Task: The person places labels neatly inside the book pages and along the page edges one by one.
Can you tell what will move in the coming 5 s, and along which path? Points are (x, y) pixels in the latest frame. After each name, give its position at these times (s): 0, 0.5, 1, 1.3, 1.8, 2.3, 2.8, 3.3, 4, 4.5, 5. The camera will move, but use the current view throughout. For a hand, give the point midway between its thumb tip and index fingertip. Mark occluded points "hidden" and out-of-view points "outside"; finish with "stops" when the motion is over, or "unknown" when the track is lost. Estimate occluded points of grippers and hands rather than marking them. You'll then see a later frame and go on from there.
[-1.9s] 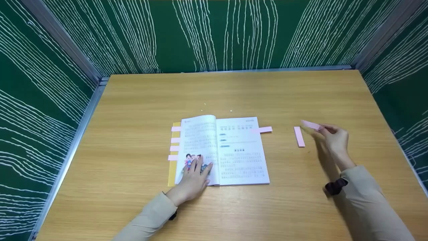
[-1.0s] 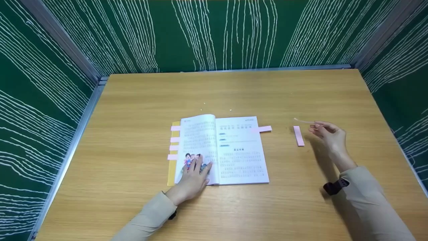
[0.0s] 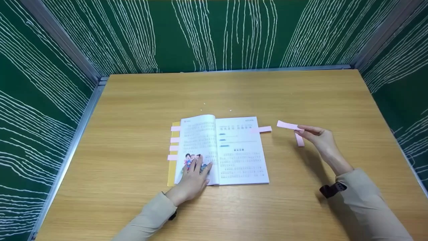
pink sticky label strip: (288, 126) (282, 130) (277, 131) (272, 133) (267, 136) (265, 138) (265, 139) (262, 140) stops
right hand: (309, 129) (304, 130) (296, 130) (292, 132) (285, 135) (283, 137) (282, 137) (279, 137) (277, 138) (277, 139) (281, 138)

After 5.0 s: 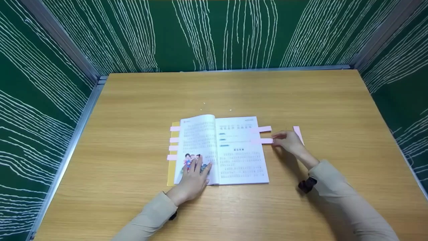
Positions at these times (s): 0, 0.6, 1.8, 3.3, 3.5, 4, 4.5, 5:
right hand: (281, 138) (273, 139) (263, 149) (262, 156) (263, 158) (265, 160) (267, 158) (272, 156)

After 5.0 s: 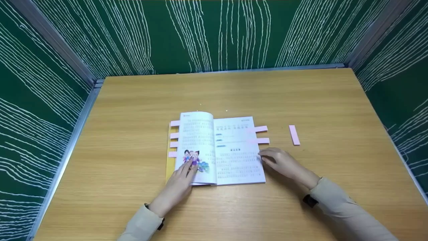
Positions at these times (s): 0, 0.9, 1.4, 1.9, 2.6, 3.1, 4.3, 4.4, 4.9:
illustrated paperback book: (215, 149) (216, 148) (217, 147) (218, 145) (222, 144) (226, 142) (232, 142) (233, 142) (235, 144)
left hand: (202, 171) (196, 174) (199, 174) (208, 172) (220, 172) (227, 172) (247, 169) (248, 170) (253, 177)
right hand: (269, 155) (268, 154) (265, 154) (255, 151) (245, 142) (249, 137) (268, 145) (267, 146) (270, 153)

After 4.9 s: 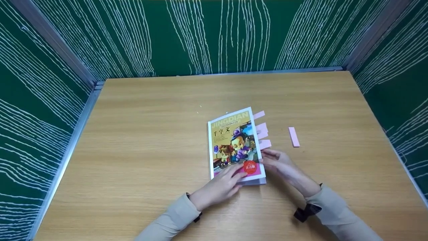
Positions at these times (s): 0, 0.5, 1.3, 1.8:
left hand: (253, 178) (246, 182) (230, 184) (230, 185)
right hand: (270, 154) (272, 158) (272, 163) (272, 165)

